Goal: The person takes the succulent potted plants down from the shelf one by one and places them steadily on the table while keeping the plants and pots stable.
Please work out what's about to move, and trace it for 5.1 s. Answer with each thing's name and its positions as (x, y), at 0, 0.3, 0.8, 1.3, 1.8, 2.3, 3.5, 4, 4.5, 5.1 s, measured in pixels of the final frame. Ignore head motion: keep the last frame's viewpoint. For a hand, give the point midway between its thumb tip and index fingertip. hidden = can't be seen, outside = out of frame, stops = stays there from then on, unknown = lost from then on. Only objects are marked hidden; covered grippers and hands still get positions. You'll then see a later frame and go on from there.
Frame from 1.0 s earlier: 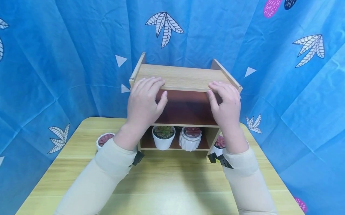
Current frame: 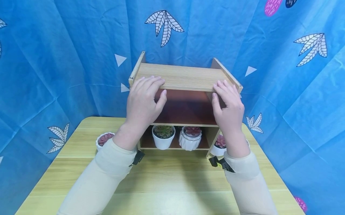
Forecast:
right hand: (213, 88) (213, 89) (215, 96) (213, 108) (209, 121) (204, 132) (196, 133) (192, 133) (190, 133) (190, 133)

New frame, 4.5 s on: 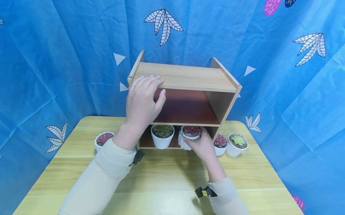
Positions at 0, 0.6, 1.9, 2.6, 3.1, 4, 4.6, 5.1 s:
red succulent in ribbed white pot: (190, 136) (190, 136) (195, 140) (201, 144) (208, 145) (227, 147) (236, 145) (246, 142)
right hand: (190, 132) (189, 132) (193, 138) (198, 141) (206, 142) (224, 142) (235, 140) (246, 137)

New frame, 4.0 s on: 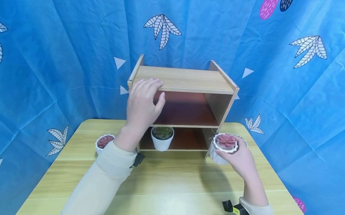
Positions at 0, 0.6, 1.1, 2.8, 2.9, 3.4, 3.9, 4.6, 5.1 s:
red succulent in ribbed white pot: (224, 147) (233, 145) (243, 142) (258, 136) (259, 136) (264, 136) (265, 135) (263, 140) (261, 143)
right hand: (222, 143) (233, 141) (244, 139) (259, 134) (260, 134) (265, 133) (266, 133) (265, 137) (263, 140)

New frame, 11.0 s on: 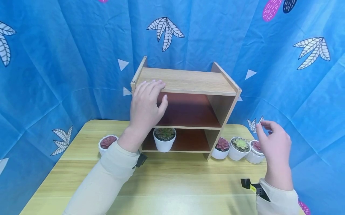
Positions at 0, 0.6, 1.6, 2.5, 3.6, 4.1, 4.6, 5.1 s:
right hand: (259, 122) (251, 115) (233, 97) (213, 90) (205, 90) (206, 90) unknown

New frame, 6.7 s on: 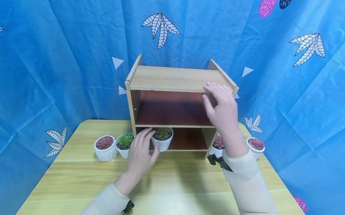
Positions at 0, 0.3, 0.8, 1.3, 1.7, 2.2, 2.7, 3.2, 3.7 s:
olive-green succulent in smooth white pot: (163, 139) (163, 139) (163, 139) (161, 138) (161, 138) (161, 138) (161, 138) (157, 140) (152, 144)
left hand: (153, 138) (152, 137) (154, 136) (155, 136) (156, 136) (157, 137) (156, 138) (154, 142) (149, 146)

